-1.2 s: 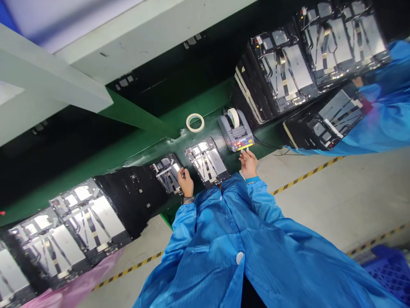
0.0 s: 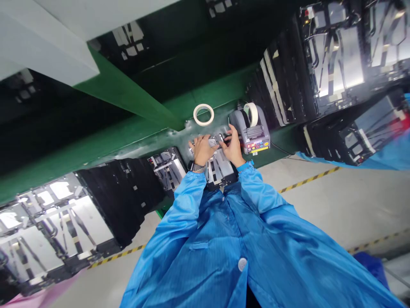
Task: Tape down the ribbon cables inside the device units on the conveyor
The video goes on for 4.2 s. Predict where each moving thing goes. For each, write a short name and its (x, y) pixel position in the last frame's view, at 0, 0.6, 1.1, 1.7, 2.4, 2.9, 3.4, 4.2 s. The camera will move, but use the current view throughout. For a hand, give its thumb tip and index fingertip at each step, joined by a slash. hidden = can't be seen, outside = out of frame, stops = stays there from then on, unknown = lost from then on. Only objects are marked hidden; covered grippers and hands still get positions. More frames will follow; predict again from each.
short white tape strip: (229, 121) (211, 126) (207, 122) (216, 112) (230, 121) (191, 143) (184, 143) hidden
left hand: (217, 144)/(211, 135) (218, 143)/(211, 137) (218, 142)/(210, 138) (217, 143)/(210, 138) (210, 143)/(205, 134) (191, 157)/(186, 150) (196, 157)/(195, 155) (197, 153)/(189, 147)
right hand: (221, 141)/(231, 122) (223, 145)/(213, 127) (222, 145)/(210, 124) (220, 139)/(217, 113) (224, 142)/(228, 126) (201, 155)/(191, 143) (197, 151)/(182, 144) (200, 151)/(192, 143)

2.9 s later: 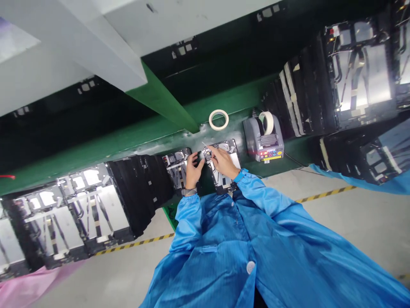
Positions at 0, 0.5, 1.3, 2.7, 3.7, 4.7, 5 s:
black and silver device unit: (224, 165) (224, 165) (224, 165) (224, 165) (224, 165) (181, 174) (181, 172)
short white tape strip: (205, 145) (199, 145) hidden (210, 158) (212, 159) hidden hidden
left hand: (203, 159)/(199, 152) (208, 159)/(208, 157) (209, 156)/(202, 149) (211, 155)/(209, 153) (211, 155)/(210, 153) (175, 176)/(166, 175) unknown
right hand: (213, 158)/(205, 146) (210, 154)/(197, 145) (213, 154)/(207, 146) (215, 163)/(211, 158) (223, 164)/(216, 157) (189, 185)/(194, 169) (189, 184)/(193, 167)

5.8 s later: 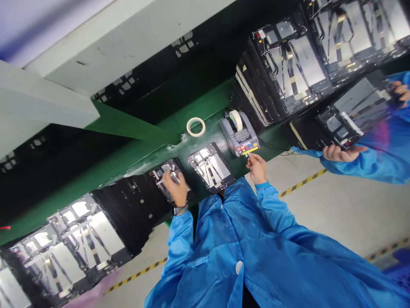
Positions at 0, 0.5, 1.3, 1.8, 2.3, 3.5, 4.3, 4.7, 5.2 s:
short white tape strip: (247, 156) (247, 157) (205, 131) (202, 134) (201, 134) (199, 137) (197, 138) (197, 137) (202, 125)
short white tape strip: hidden (254, 156) (211, 147) hidden hidden hidden hidden hidden hidden
left hand: (180, 175)/(171, 170) (215, 153)/(203, 146) (211, 151)/(206, 145) (211, 151)/(206, 146) (211, 152)/(206, 146) stops
right hand: (249, 155)/(250, 156) (248, 156)/(254, 158) (211, 148)/(207, 132) (210, 148)/(204, 134) (212, 149)/(203, 134) (213, 151)/(201, 138) (214, 152)/(200, 138) (213, 152)/(199, 138) (212, 145)/(205, 127)

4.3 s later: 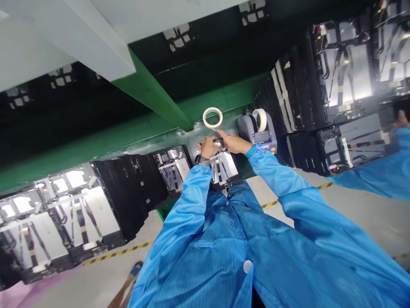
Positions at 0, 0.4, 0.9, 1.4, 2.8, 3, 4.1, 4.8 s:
short white tape strip: (213, 129) (213, 128) (221, 116) (209, 147) hidden hidden (203, 156) (203, 155)
left hand: (223, 148)/(219, 140) (223, 148)/(219, 141) (225, 149)/(219, 141) (195, 146)/(195, 139) (205, 156)/(200, 153) (205, 156)/(200, 153) (203, 158)/(203, 153) (204, 157)/(204, 152)
right hand: (227, 147)/(216, 130) (225, 147)/(215, 130) (227, 140)/(224, 119) (213, 160)/(210, 149) (209, 154)/(198, 145) (210, 154)/(199, 145) (209, 157)/(206, 156) (212, 162)/(205, 157)

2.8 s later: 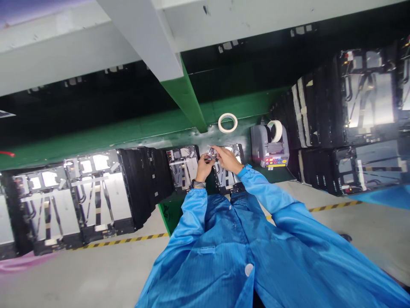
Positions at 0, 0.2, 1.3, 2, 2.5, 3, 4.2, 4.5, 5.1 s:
black and silver device unit: (229, 169) (229, 169) (229, 169) (229, 169) (229, 169) (228, 172) (183, 169) stops
right hand: (220, 157)/(211, 147) (221, 157)/(212, 147) (220, 160)/(217, 159) (222, 166)/(215, 159) (239, 172)/(243, 161) (239, 182)/(242, 172) (276, 173)/(274, 174) (273, 168)/(271, 171) (274, 172)/(279, 176)

